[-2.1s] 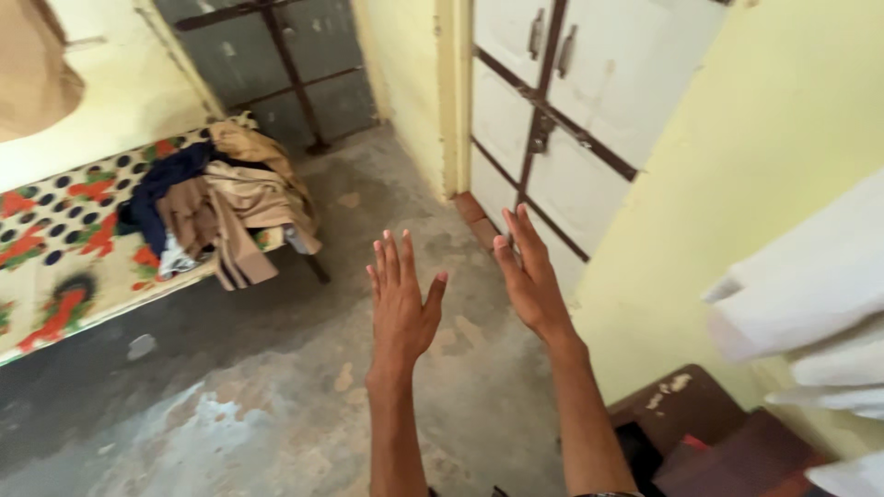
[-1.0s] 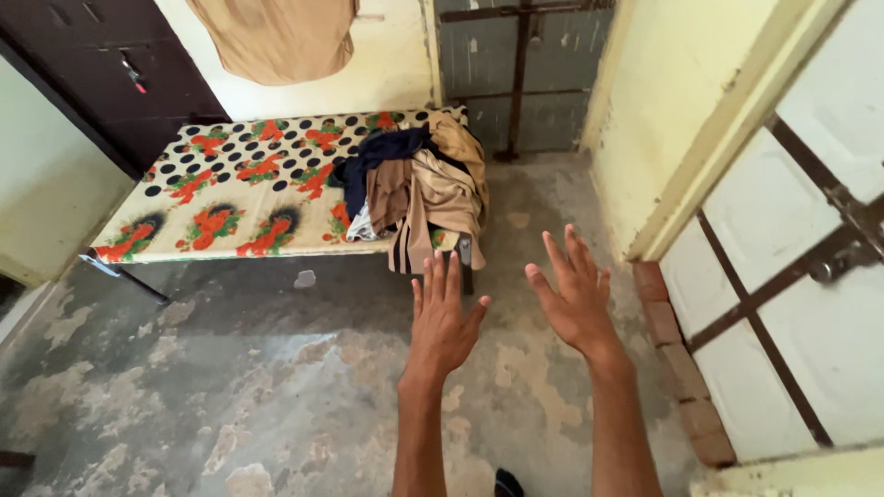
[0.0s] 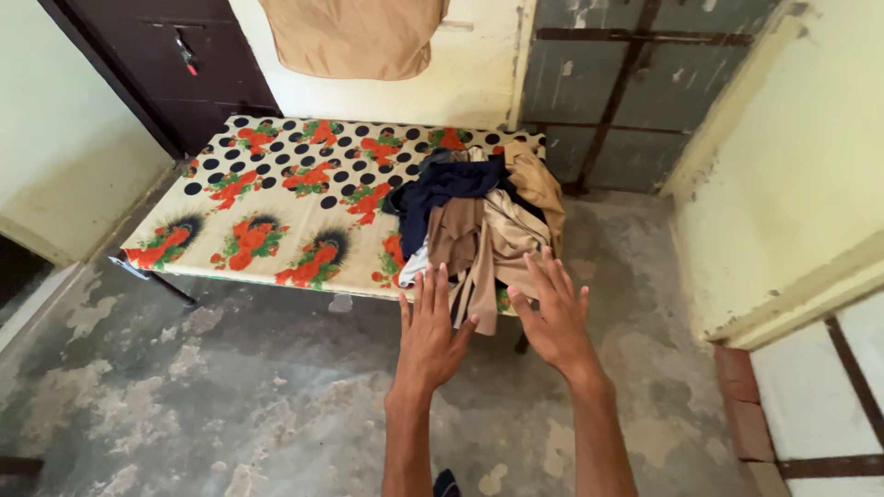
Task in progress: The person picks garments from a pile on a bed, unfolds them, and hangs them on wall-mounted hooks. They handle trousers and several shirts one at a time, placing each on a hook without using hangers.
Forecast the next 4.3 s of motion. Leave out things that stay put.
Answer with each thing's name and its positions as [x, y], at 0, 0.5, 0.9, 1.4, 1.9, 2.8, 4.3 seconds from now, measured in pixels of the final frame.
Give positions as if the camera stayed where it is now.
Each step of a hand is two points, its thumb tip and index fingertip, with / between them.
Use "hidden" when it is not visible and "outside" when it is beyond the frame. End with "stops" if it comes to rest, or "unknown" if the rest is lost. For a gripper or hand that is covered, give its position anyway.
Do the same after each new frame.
light grey shirt: [414, 264] [414, 264] [414, 264] [414, 264] [414, 264] [441, 258] [417, 183]
left hand: [475, 317]/[439, 265] [427, 254]/[392, 215] [421, 232]/[390, 198] [425, 236]/[400, 210] [416, 243]/[401, 221] [412, 253]/[406, 244] [396, 136]/[385, 152]
right hand: [510, 293]/[527, 257] [468, 234]/[479, 207] [441, 222]/[455, 194] [431, 234]/[441, 212] [430, 257]/[431, 239] [437, 263]/[441, 249] [434, 143]/[423, 140]

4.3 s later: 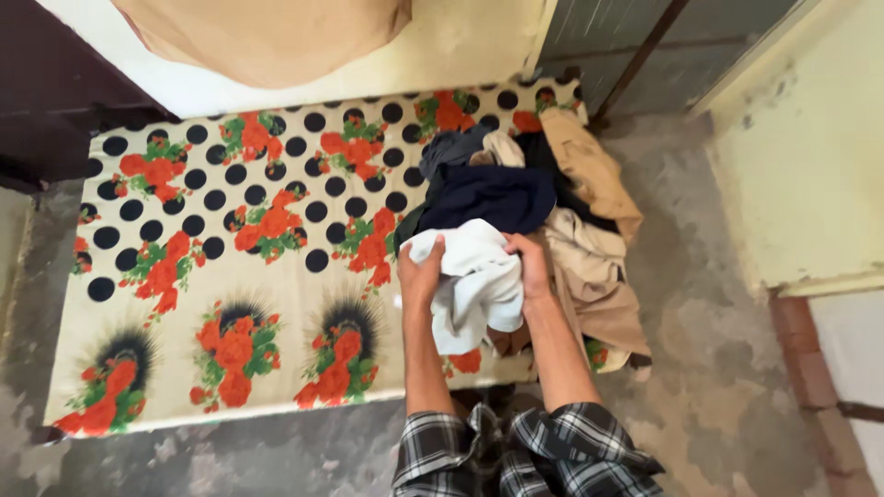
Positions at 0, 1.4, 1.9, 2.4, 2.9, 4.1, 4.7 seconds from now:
light grey shirt: [470, 280] [433, 212] [501, 240] [515, 269] [512, 269] [565, 394] outside
left hand: [439, 236]/[410, 242] [413, 128]/[430, 105] [485, 185]/[461, 132] [533, 184]/[523, 190] [526, 167]/[520, 187] [585, 358]/[584, 330] outside
right hand: [511, 247]/[487, 238] [468, 246]/[466, 216] [526, 181]/[522, 154] [553, 201]/[547, 156] [564, 197]/[549, 181] [710, 418]/[716, 381] outside

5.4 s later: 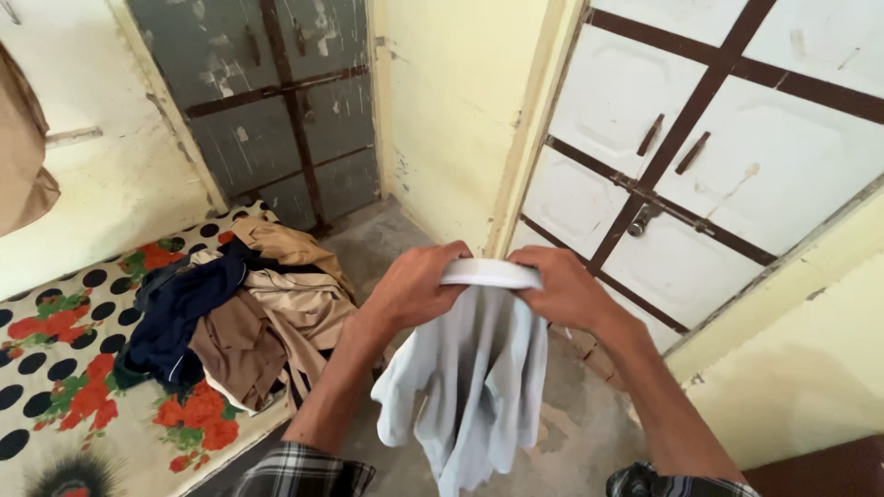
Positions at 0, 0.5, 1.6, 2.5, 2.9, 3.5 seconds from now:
light grey shirt: [470, 370] [573, 318] outside outside outside outside
left hand: [467, 284]/[468, 264] [583, 242]/[589, 224] outside unknown
right hand: [516, 291]/[507, 273] [616, 248]/[611, 219] outside unknown

